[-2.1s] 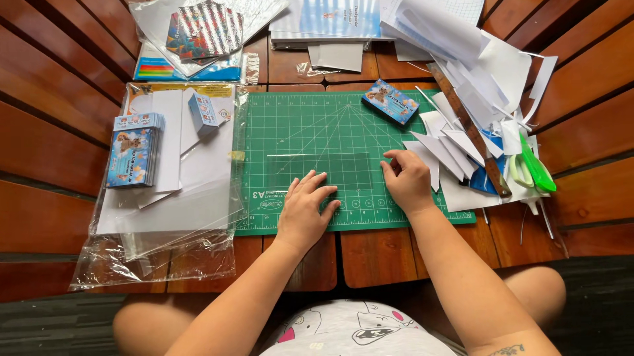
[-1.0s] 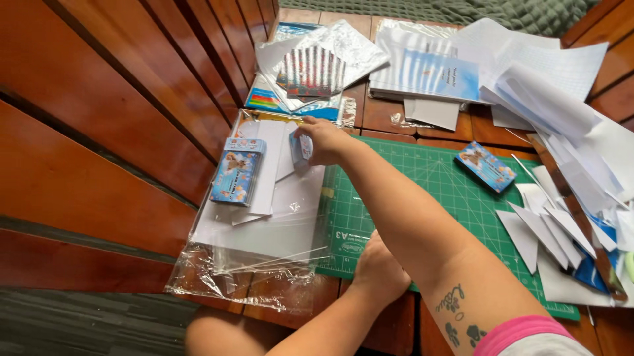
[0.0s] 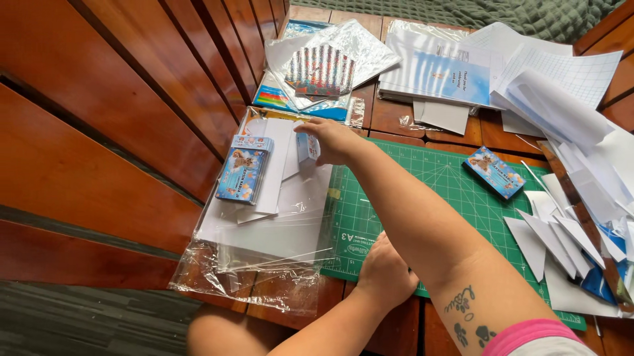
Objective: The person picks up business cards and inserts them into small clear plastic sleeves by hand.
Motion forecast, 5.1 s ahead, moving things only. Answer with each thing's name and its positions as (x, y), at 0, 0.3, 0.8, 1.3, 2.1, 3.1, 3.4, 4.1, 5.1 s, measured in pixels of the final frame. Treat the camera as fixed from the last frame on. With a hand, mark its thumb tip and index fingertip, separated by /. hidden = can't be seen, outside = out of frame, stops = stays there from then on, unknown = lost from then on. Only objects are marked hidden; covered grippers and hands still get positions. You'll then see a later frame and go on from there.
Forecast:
small folded blue printed header label: hidden hidden (376, 131) (460, 247) (494, 296) (505, 319) (508, 325) (503, 328) (506, 336)
left hand: (417, 261)/(416, 255) (419, 260)/(418, 250) (423, 264)/(420, 252) (475, 270)/(478, 267) (495, 276)/(491, 270) (507, 297)/(503, 294) (514, 307)/(508, 301) (505, 311)/(502, 305) (504, 315)/(500, 310)
right hand: (318, 166)/(295, 130) (318, 165)/(296, 127) (378, 145)/(371, 120) (472, 267)/(445, 246) (500, 269)/(501, 265) (493, 293)/(497, 289) (495, 298)/(499, 295) (495, 304)/(499, 300) (497, 312)/(501, 305)

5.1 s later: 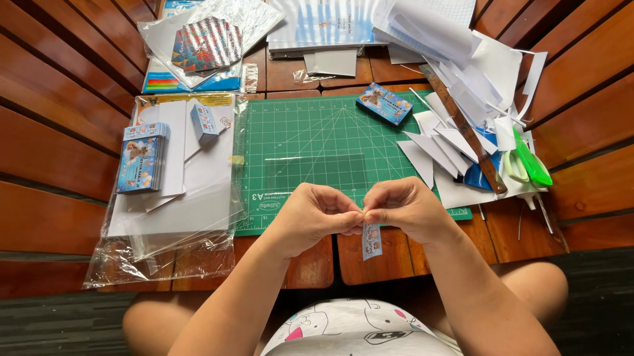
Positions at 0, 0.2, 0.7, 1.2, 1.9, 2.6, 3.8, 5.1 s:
small folded blue printed header label: (371, 238) (372, 238) (372, 239) (365, 210) (346, 185) (345, 190) (347, 202) (425, 176)
left hand: (363, 221)/(363, 218) (363, 222)/(362, 219) (362, 222)/(362, 220) (352, 198)/(353, 198) (347, 187)/(348, 186) (356, 201)/(343, 195) (335, 198)/(338, 204) (354, 186)/(353, 165)
right hand: (364, 221)/(368, 214) (364, 221)/(367, 215) (364, 222)/(366, 216) (356, 196)/(371, 184) (359, 184)/(359, 185) (364, 178)/(364, 184) (349, 209)/(357, 201) (419, 176)/(442, 149)

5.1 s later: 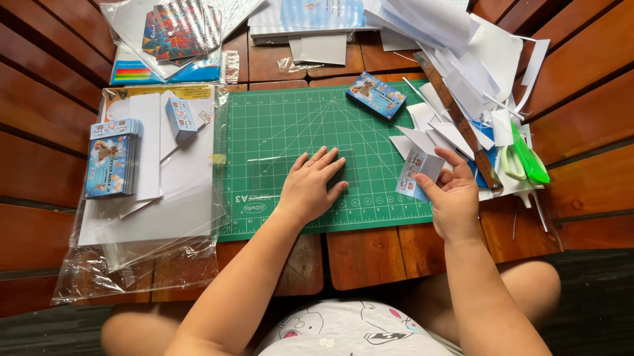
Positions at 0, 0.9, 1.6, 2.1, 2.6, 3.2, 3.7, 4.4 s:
small folded blue printed header label: (419, 175) (410, 175) (400, 173) (362, 164) (358, 165) stops
right hand: (413, 175)/(437, 146) (403, 175)/(412, 157) (396, 174)/(401, 157) (360, 167)/(359, 150) (356, 169)/(353, 154) stops

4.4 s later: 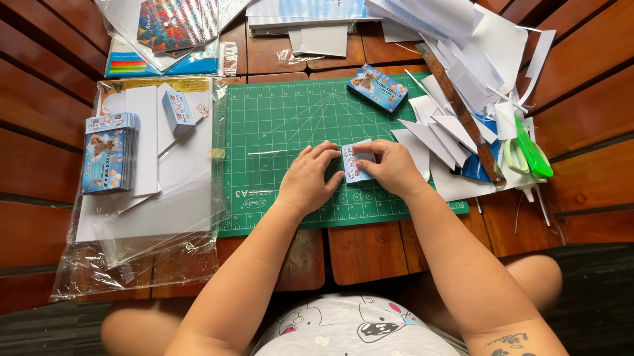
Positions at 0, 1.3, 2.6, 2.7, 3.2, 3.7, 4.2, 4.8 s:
small folded blue printed header label: (358, 160) (357, 160) (363, 151) (381, 153) (349, 164) (347, 164) (350, 165) (345, 166)
small clear plastic sleeve: (296, 170) (296, 170) (319, 165) (332, 161) (287, 182) stops
left hand: (342, 174)/(340, 156) (342, 174)/(340, 155) (318, 184)/(315, 166) (300, 174)/(299, 171) (341, 175)/(339, 161) (348, 186)/(339, 151) (351, 185)/(338, 148) (339, 178)/(335, 141)
right hand: (357, 163)/(353, 147) (357, 162)/(353, 146) (379, 168)/(368, 144) (373, 161)/(372, 150) (351, 162)/(353, 153) (356, 165)/(361, 168) (507, 121)/(525, 120) (358, 161)/(354, 142)

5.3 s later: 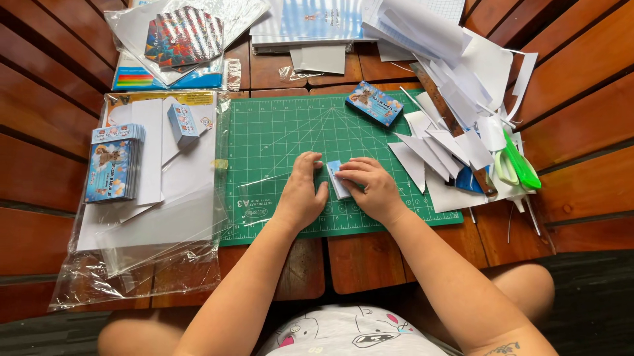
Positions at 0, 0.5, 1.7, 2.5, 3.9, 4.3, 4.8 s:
left hand: (325, 187)/(321, 157) (324, 188)/(323, 170) (332, 184)/(325, 171) (333, 184)/(326, 170) (334, 187)/(338, 170) (337, 187)/(341, 165) (337, 188)/(335, 161)
right hand: (342, 180)/(338, 176) (341, 181)/(337, 176) (340, 199)/(337, 184) (339, 197)/(337, 186) (344, 178)/(343, 173) (346, 192)/(342, 187) (346, 177)/(339, 168)

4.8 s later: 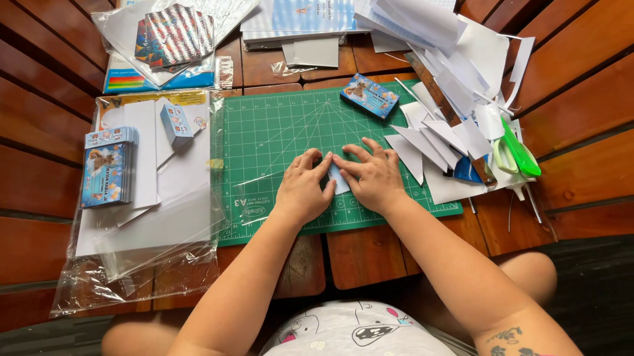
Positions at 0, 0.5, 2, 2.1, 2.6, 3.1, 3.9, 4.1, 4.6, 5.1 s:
small folded blue printed header label: (338, 178) (336, 175) (347, 211) (355, 209) (328, 187) (314, 187) (267, 158) (245, 172) (247, 187) (250, 200)
small clear plastic sleeve: (278, 193) (280, 192) (289, 235) (292, 235) (312, 225) (325, 218) (311, 175) (309, 170) (316, 181) (306, 190)
left hand: (334, 184)/(331, 156) (336, 187)/(322, 144) (338, 231)/(332, 230) (334, 218)/(332, 219) (332, 189)/(326, 180) (337, 183)/(328, 174) (271, 161)/(272, 162) (246, 168)/(244, 174) (325, 185)/(318, 166) (318, 179)/(317, 180)
right hand: (343, 172)/(335, 163) (354, 200)/(345, 184) (345, 249)/(339, 216) (344, 223)/(344, 212) (329, 191)/(332, 188) (329, 177)/(332, 170) (347, 201)/(349, 182) (361, 172)/(369, 163) (331, 179)/(336, 176) (374, 117)/(382, 101)

